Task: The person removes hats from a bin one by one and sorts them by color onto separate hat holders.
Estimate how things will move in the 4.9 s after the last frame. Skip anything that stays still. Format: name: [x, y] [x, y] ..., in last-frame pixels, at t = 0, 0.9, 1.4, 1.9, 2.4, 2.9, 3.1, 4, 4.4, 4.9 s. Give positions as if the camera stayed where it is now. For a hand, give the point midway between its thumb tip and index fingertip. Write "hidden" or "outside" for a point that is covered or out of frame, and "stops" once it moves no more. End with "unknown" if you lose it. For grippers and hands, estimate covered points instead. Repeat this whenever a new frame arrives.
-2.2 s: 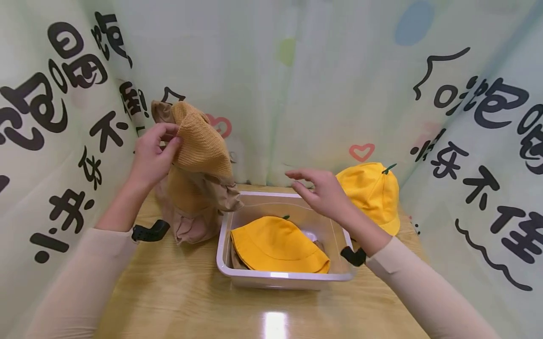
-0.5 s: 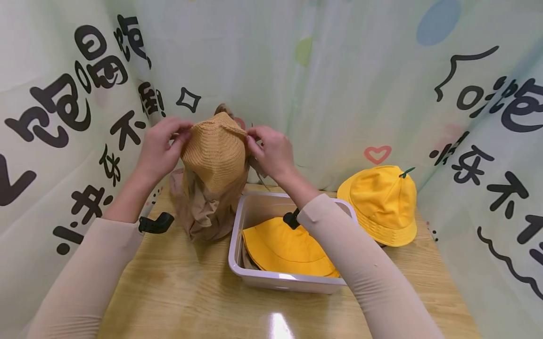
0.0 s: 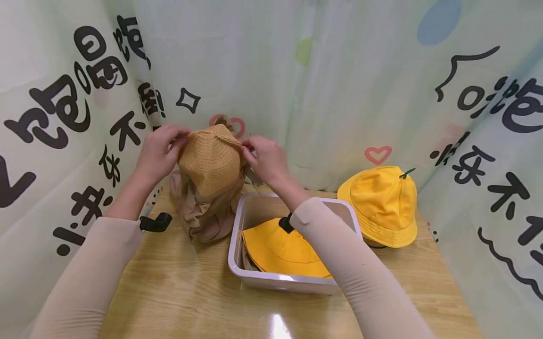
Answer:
tan knit hat with brown fabric brim: [211, 169] [209, 180] stops
left hand: [197, 138] [197, 151] [232, 163] [229, 161] [227, 167] [226, 170] [227, 170] [227, 174] stops
right hand: [250, 147] [246, 161] [239, 160] [227, 157] [225, 166] [225, 167] [226, 167] [229, 171] [229, 172] [226, 176]

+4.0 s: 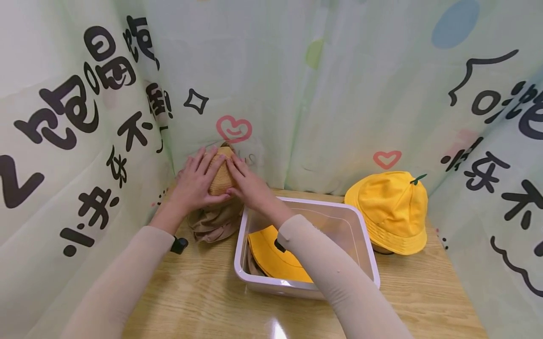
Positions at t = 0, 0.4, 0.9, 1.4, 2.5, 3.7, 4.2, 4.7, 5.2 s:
left hand: [234, 176] [234, 177] [232, 177] [234, 177] [229, 177] [249, 191] [264, 230] [271, 247] [272, 252]
right hand: [235, 174] [236, 174] [233, 178] [234, 177] [228, 180] [270, 190] [286, 214] [295, 221] [304, 227]

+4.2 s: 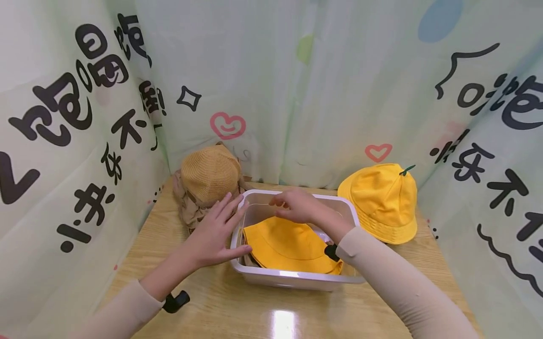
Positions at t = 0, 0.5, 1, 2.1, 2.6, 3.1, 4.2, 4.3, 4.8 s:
left hand: [258, 223] [265, 240] stops
right hand: [280, 208] [289, 215] [298, 220] [302, 224] [303, 226] [303, 229] [298, 226] [299, 223] [305, 213]

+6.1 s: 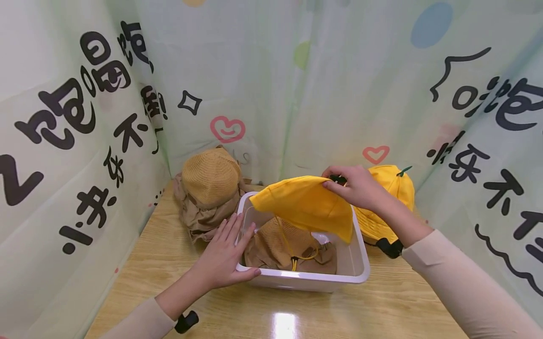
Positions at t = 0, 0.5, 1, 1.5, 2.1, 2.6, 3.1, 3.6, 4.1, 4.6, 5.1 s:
yellow bucket hat with green sprout: [309, 203] [318, 189] [339, 178] [365, 169] [401, 158] [431, 155] [466, 155] [455, 159] [440, 161] [434, 164] [427, 158]
right hand: [328, 183] [341, 168] [359, 155] [387, 141] [432, 126] [473, 120] [518, 114] [499, 125] [475, 131] [459, 135] [448, 132]

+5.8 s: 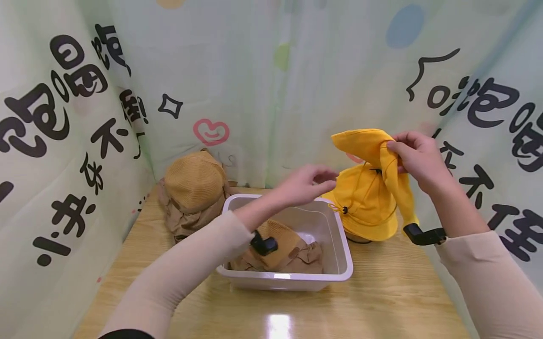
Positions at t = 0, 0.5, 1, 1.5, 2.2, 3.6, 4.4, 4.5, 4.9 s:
yellow bucket hat with green sprout: [384, 165] [381, 173] [383, 175] [393, 165] [399, 150] [384, 168] [371, 191] stops
left hand: [342, 182] [384, 157] [381, 157] [379, 138] [396, 149] [359, 150] [361, 173] [370, 174] [378, 178]
right hand: [391, 143] [395, 140] [400, 156] [423, 147] [418, 140] [427, 158] [409, 171] [402, 169] [382, 161]

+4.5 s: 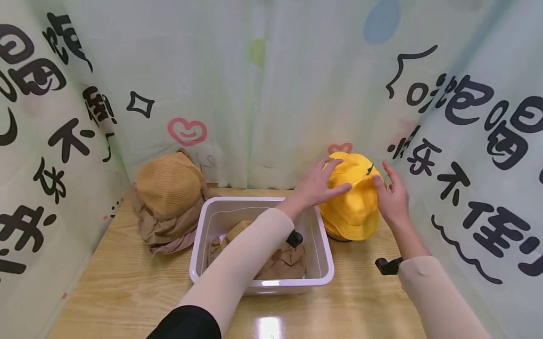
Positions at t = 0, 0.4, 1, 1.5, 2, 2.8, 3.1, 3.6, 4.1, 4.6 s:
yellow bucket hat with green sprout: [351, 191] [351, 193] [345, 196] [344, 196] stops
left hand: [351, 173] [360, 177] [359, 185] [360, 193] [358, 197] [355, 197] [356, 197] [361, 199] [356, 197] [319, 176]
right hand: [383, 167] [363, 160] [364, 163] [370, 180] [366, 194] [367, 163] [371, 164] [362, 195] [363, 197] [346, 201]

